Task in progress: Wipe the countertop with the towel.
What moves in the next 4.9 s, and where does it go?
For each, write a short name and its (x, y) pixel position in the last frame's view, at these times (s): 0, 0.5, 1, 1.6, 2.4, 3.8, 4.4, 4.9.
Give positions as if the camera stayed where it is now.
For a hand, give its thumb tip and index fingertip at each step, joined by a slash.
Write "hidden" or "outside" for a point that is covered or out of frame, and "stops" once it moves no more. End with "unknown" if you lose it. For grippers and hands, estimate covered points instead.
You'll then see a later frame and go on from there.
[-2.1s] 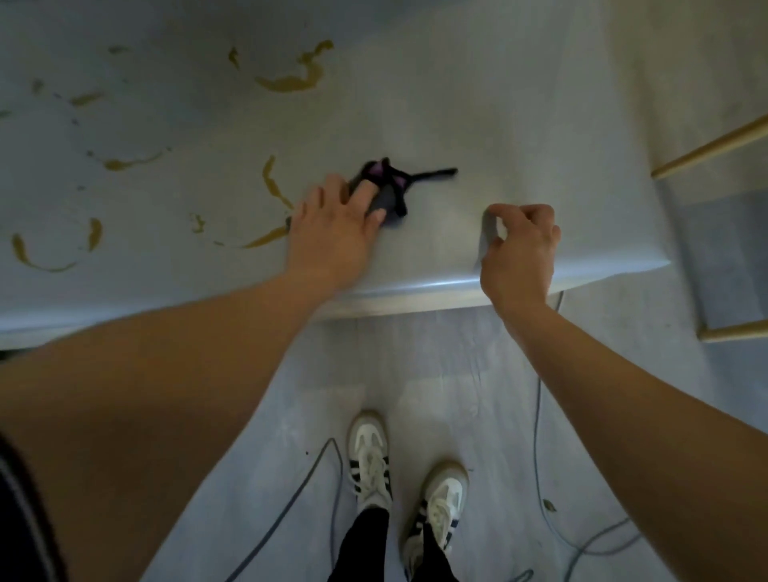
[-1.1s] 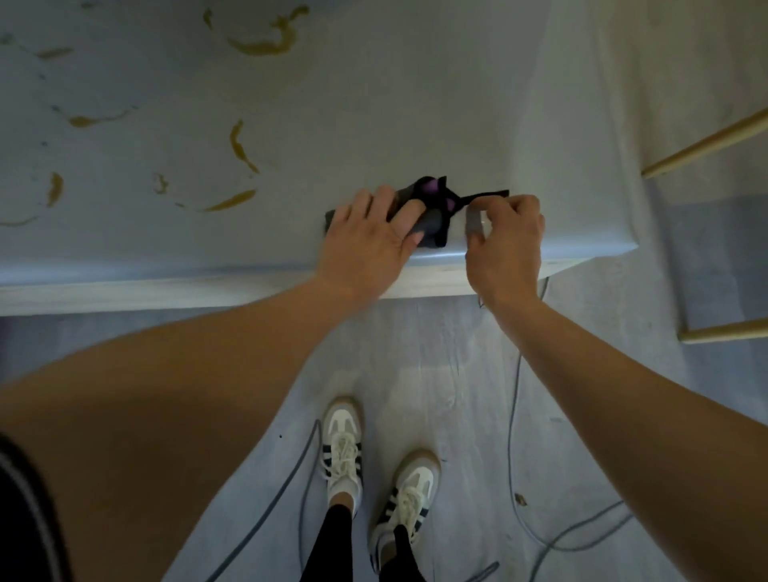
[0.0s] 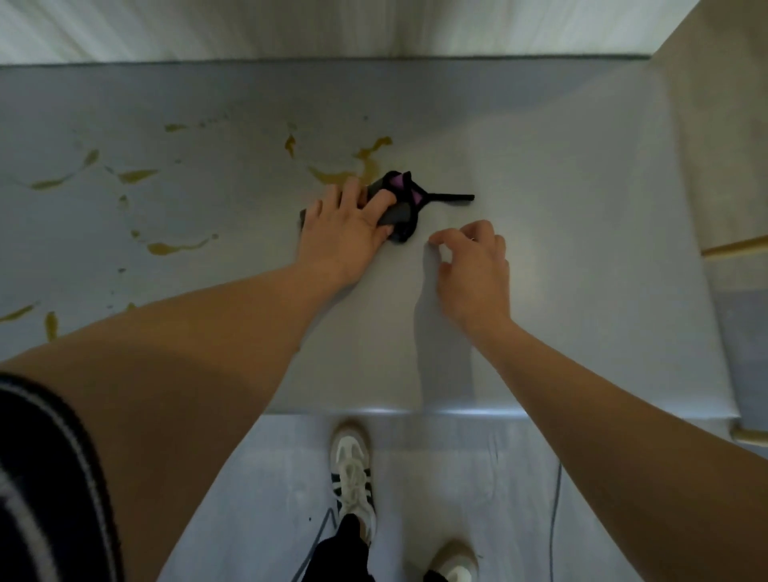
dark gray towel with hanging loop: (379, 206) (403, 132) (379, 102) (396, 81) (374, 71) (275, 80) (285, 100) (303, 118)
left hand: (389, 221)/(383, 193) (409, 143)/(405, 113) (313, 108)/(322, 87) (296, 125)/(292, 89) (297, 132)/(293, 94) (237, 159)/(238, 118) (232, 164)/(239, 133) (233, 164)/(239, 131)
right hand: (453, 261)/(434, 232) (448, 196)/(433, 173) (350, 103)/(403, 76) (386, 97)/(405, 58) (386, 93)/(374, 60) (283, 92)/(265, 63) (285, 117)/(265, 86) (311, 138)/(285, 102)

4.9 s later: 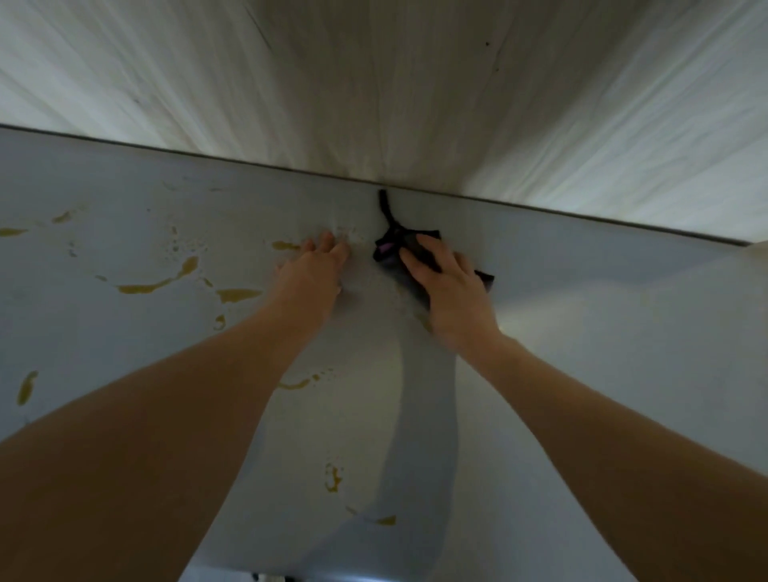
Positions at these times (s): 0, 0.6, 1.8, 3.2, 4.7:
dark gray towel with hanging loop: (418, 259) (411, 297) (395, 280) (394, 332) (422, 455)
left hand: (329, 281)/(338, 244) (328, 282)/(337, 244) (312, 330)/(322, 284) (305, 333)/(320, 288) (258, 461)/(286, 418)
right hand: (422, 280)/(401, 239) (419, 323)/(394, 290) (409, 295)/(383, 268) (397, 367)/(380, 324) (423, 484)/(424, 428)

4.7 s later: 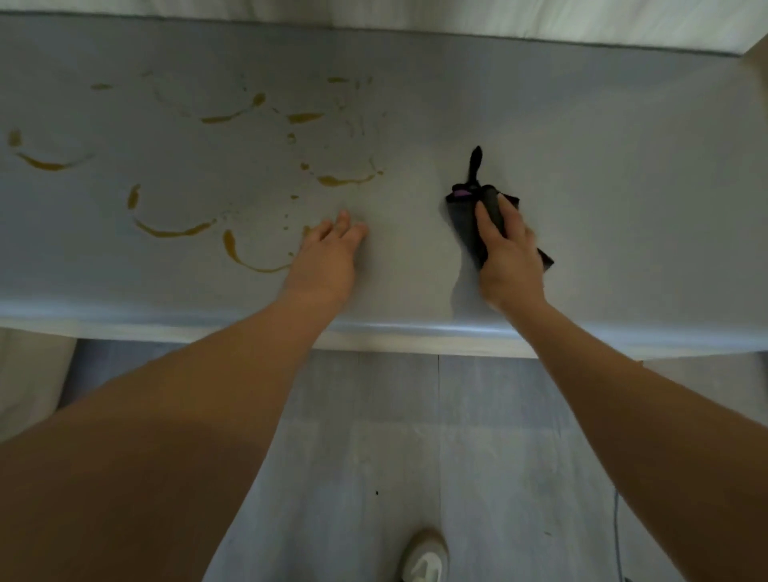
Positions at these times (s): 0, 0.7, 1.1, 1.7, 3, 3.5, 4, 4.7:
dark gray towel with hanging loop: (482, 226) (408, 245) (449, 242) (394, 253) (339, 268) (360, 159) (371, 117) (380, 48)
left hand: (339, 243)/(358, 212) (342, 239)/(360, 211) (316, 264)/(314, 243) (309, 261)/(310, 247) (307, 266)/(302, 253) (311, 191)/(318, 180) (312, 157)/(320, 136) (299, 90)/(322, 71)
right hand: (486, 254)/(482, 199) (407, 273)/(409, 215) (439, 263)/(451, 215) (387, 272)/(399, 245) (349, 286)/(332, 245) (374, 174)/(354, 145) (400, 125)/(367, 103) (401, 54)/(371, 35)

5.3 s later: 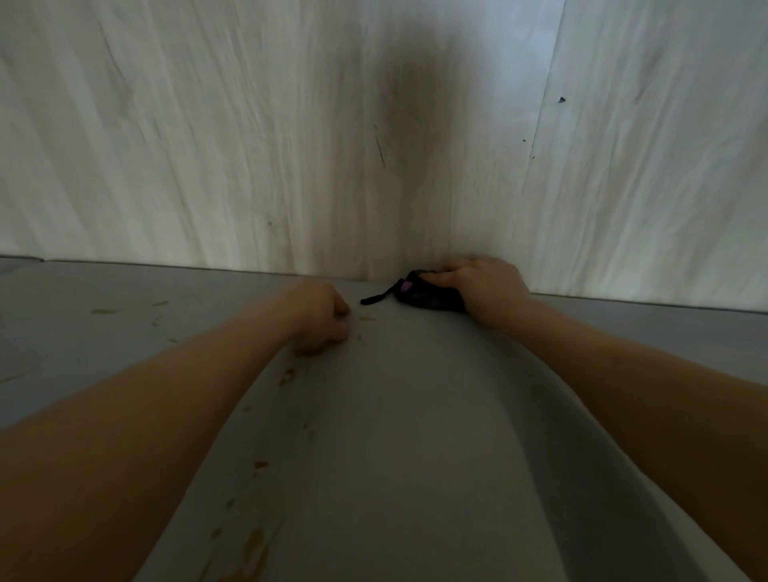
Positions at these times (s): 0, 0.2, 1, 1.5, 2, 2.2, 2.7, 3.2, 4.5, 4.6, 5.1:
dark gray towel with hanging loop: (430, 292) (390, 289) (410, 289) (379, 288) (369, 303) (371, 285) (371, 295) (361, 308) (377, 396) (371, 399) (363, 435)
left hand: (345, 323)/(348, 301) (346, 322)/(346, 297) (343, 319)/(347, 298) (339, 293)/(333, 297) (381, 293)/(382, 281) (365, 281)/(374, 267) (368, 288)/(370, 274) (358, 306)/(356, 289) (379, 387)/(363, 369) (372, 390)/(358, 374) (368, 423)/(352, 403)
right hand: (440, 286)/(416, 267) (403, 284)/(377, 268) (432, 284)/(403, 266) (432, 275)/(415, 260) (441, 290)/(427, 279) (443, 293)/(433, 291) (446, 290)/(433, 287) (430, 316)/(419, 311) (416, 346)/(409, 341) (419, 346)/(413, 343) (428, 376)/(412, 359)

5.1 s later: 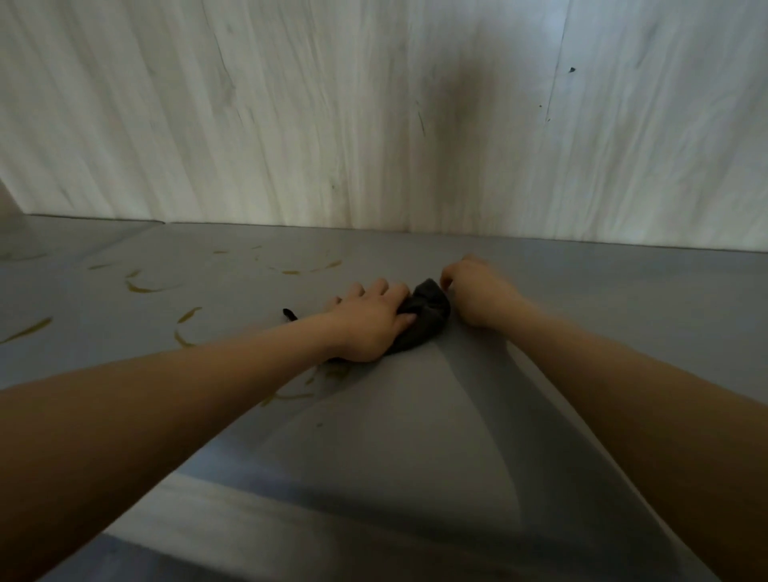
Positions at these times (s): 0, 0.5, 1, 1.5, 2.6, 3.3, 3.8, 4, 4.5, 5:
dark gray towel with hanging loop: (408, 322) (399, 341) (393, 367) (394, 383) (327, 334) (357, 285) (370, 253) (387, 252) (399, 229) (334, 221)
left hand: (411, 310)/(400, 304) (397, 334)/(385, 327) (389, 360)/(376, 351) (389, 374)/(375, 353) (325, 329)/(321, 307) (347, 284)/(359, 269) (370, 247)/(378, 239) (380, 249)/(393, 239) (392, 213)/(394, 212) (325, 211)/(330, 208)
right hand: (456, 286)/(445, 278) (438, 321)/(431, 314) (446, 348)/(433, 334) (456, 359)/(440, 349) (389, 317)/(376, 309) (419, 264)/(411, 263) (422, 252)/(414, 255) (445, 241)/(438, 241) (450, 238)/(444, 240) (407, 237)/(397, 231)

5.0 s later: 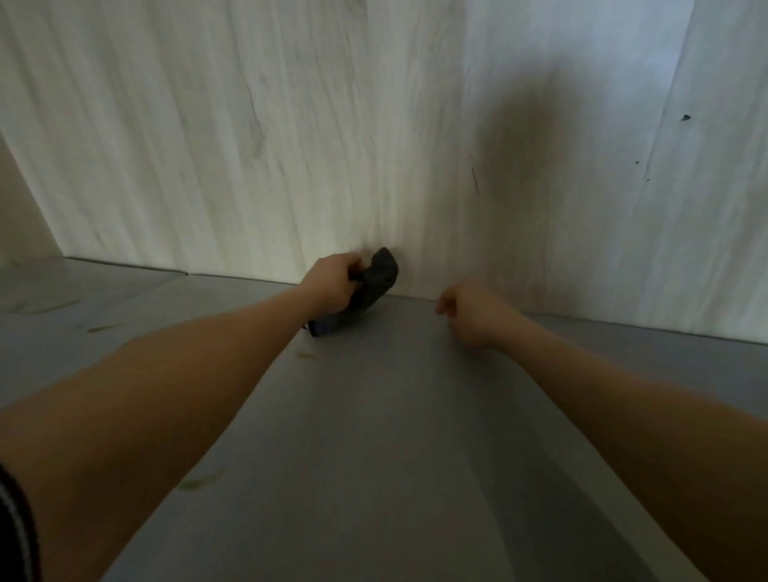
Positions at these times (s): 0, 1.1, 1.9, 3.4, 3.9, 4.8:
dark gray towel with hanging loop: (362, 289) (257, 280) (225, 292) (400, 304) (333, 291) (356, 291)
left hand: (353, 279)/(359, 274) (239, 229)/(230, 201) (206, 217)/(200, 247) (378, 309)/(410, 289) (318, 296)/(338, 280) (346, 294)/(360, 283)
right hand: (451, 316)/(438, 306) (271, 233)/(262, 234) (272, 238)/(251, 242) (441, 305)/(437, 301) (426, 310)/(423, 303) (429, 313)/(432, 310)

